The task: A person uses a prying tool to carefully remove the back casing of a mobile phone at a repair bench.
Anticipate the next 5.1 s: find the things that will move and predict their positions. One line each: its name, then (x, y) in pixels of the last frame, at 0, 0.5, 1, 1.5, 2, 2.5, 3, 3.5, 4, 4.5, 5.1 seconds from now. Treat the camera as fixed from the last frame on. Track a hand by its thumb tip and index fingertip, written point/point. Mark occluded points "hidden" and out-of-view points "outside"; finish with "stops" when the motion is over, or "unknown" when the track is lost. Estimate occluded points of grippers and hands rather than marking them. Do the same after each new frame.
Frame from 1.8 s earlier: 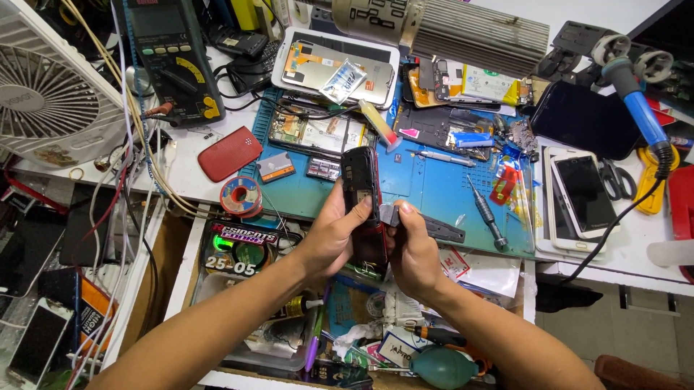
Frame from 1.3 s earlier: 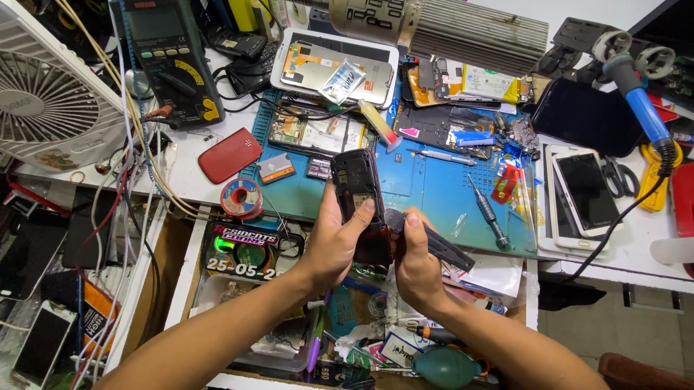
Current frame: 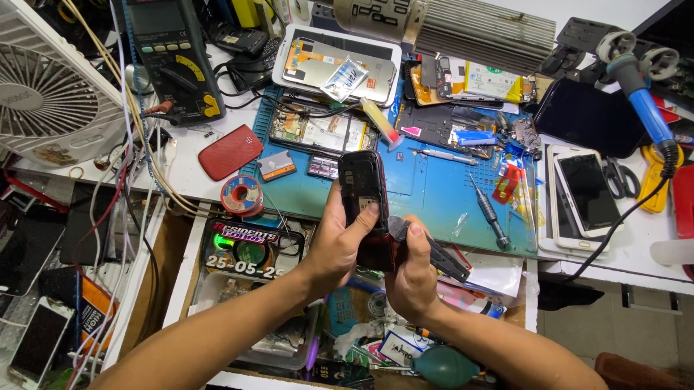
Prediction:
red and black slider phone: (367, 210) (364, 211) (373, 213) (372, 214) (366, 209) (357, 201) (364, 200) (366, 199) (356, 198) (367, 201) (367, 197)
black-handled prying tool: (433, 252) (434, 255) (438, 254) (438, 258) (441, 246) (466, 210) (457, 219) (447, 231) (404, 295) (369, 282) (373, 283)
left hand: (377, 205)/(371, 175) (376, 205)/(368, 180) (385, 213)/(384, 186) (382, 210)/(378, 177) (379, 205)/(374, 184) (359, 192)/(357, 169) (328, 181)/(372, 165) (344, 191)/(361, 150) (318, 167)/(380, 171) (345, 195)/(371, 156) (360, 210)/(365, 148)
right hand: (413, 226)/(397, 245) (410, 230)/(401, 247) (412, 226)/(399, 247) (413, 235)/(407, 250) (415, 218)/(398, 244) (464, 185)/(438, 216) (434, 201)/(413, 230) (412, 221)/(399, 237) (389, 327)/(416, 309) (402, 294)/(417, 294) (375, 278)/(401, 267)

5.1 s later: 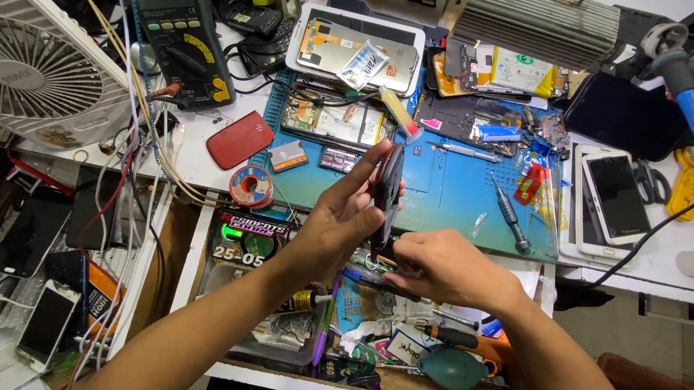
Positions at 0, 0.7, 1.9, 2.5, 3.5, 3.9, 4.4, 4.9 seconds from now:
red and black slider phone: (388, 198) (393, 205) (402, 232) (404, 235) (410, 243) stops
black-handled prying tool: (386, 285) (401, 293) stops
left hand: (382, 213)/(387, 144) (383, 231)/(395, 157) (420, 238)/(400, 196) (420, 249)/(405, 206) (416, 247)/(410, 210) (417, 248)/(412, 215) (414, 245)/(410, 218) (413, 240)/(409, 217)
right hand: (388, 278)/(416, 269) (386, 268)/(412, 234) (439, 217)/(427, 187) (425, 226)/(414, 194) (426, 225)/(421, 190) (428, 225)/(424, 189) (424, 221)/(418, 191) (428, 217)/(419, 190)

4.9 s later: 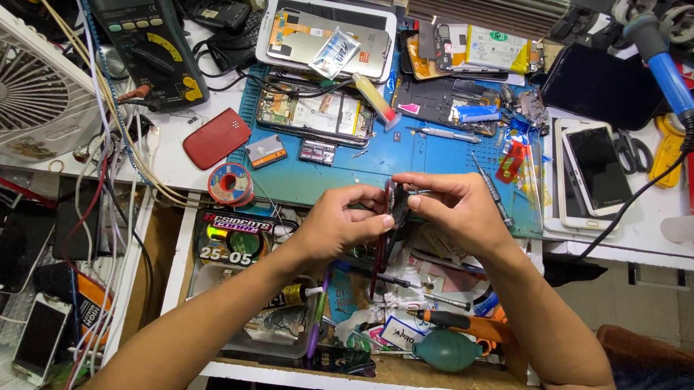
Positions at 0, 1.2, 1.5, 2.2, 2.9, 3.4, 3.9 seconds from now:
red and black slider phone: (389, 230) (366, 233) (367, 229) (371, 185) stops
left hand: (395, 225)/(392, 203) (374, 196)/(410, 180) (379, 196)/(403, 170) (387, 219)/(364, 151) (387, 223)/(367, 159) (386, 220)/(365, 163) (387, 224)/(364, 156)
right hand: (410, 201)/(401, 175) (407, 226)/(396, 190) (400, 225)/(383, 202) (383, 237)/(381, 178) (395, 226)/(377, 189) stops

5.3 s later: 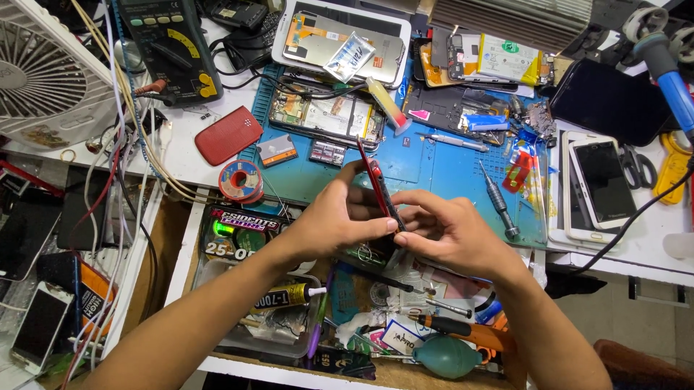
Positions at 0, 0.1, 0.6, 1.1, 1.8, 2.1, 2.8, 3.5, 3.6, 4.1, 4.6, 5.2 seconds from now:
red and black slider phone: (381, 192) (384, 187) (393, 196) (390, 197) (378, 182) (379, 186) (390, 202) (377, 201) (386, 214) (397, 232) (406, 235) (411, 236)
left hand: (396, 230)/(376, 169) (397, 225)/(377, 166) (364, 172)/(362, 147) (367, 179)/(363, 152) (344, 202)/(364, 129) (356, 207)/(374, 133) (387, 228)/(392, 145) (393, 243)/(387, 141) (401, 259)/(398, 167) (405, 242)/(409, 190) (410, 244)/(418, 205) (408, 240)/(421, 208)
right hand: (397, 237)/(380, 197) (404, 234)/(386, 198) (446, 219)/(411, 213) (418, 238)/(397, 203) (406, 217)/(421, 171) (402, 221)/(410, 171) (402, 237)/(399, 180) (425, 241)/(408, 191) (436, 210)/(419, 192) (406, 235)/(399, 227) (415, 244)/(404, 220) (420, 244)/(410, 230)

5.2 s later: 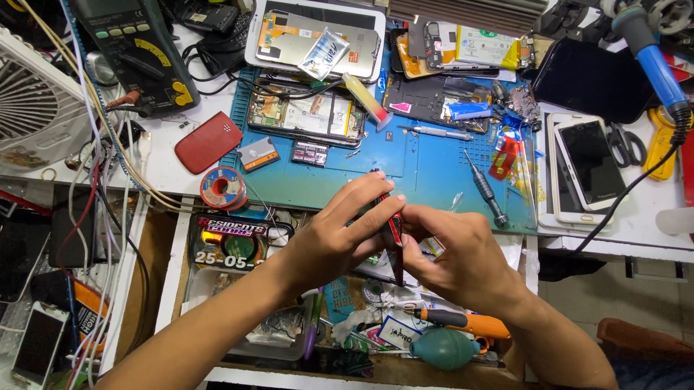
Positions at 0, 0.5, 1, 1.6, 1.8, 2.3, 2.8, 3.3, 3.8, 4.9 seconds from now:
red and black slider phone: (394, 231) (396, 231) (389, 227) (390, 233) (382, 235) (368, 231) (372, 236) (381, 234) (383, 204) (392, 191)
left hand: (392, 235)/(400, 202) (397, 236)/(400, 199) (382, 218)/(399, 200) (388, 213)/(397, 187) (368, 210)/(393, 192) (359, 199)/(374, 174) (369, 204)/(384, 182) (376, 205)/(386, 171) (391, 221)/(385, 162) (355, 203)/(356, 198)
right hand: (403, 238)/(392, 224) (407, 235)/(392, 222) (400, 226)/(388, 221) (406, 231)/(392, 228) (401, 234)/(386, 231) (390, 242)/(378, 224) (388, 244)/(375, 227) (393, 240)/(379, 226) (406, 251)/(393, 211) (439, 169)/(418, 156)

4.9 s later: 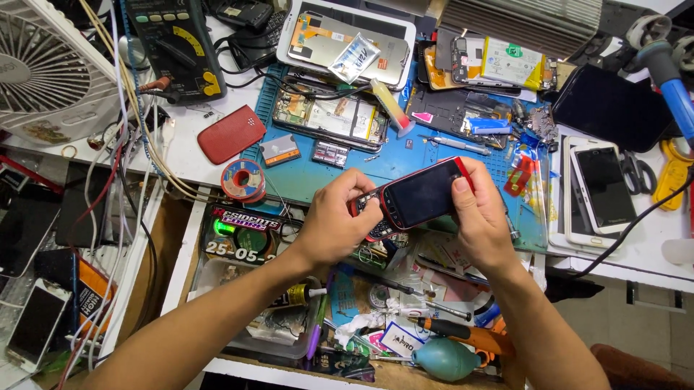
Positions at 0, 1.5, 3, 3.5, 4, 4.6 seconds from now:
red and black slider phone: (412, 197) (409, 200) (395, 217) (388, 206) (402, 237) (408, 248)
left hand: (374, 205)/(375, 201) (368, 204)/(394, 182) (360, 186)/(381, 168) (372, 198)/(362, 180) (416, 280)/(393, 208) (422, 295)/(404, 222)
right hand: (460, 179)/(439, 165) (452, 180)/(433, 163) (432, 226)/(404, 185) (408, 226)/(394, 192) (422, 254)/(398, 191) (420, 252)/(405, 189)

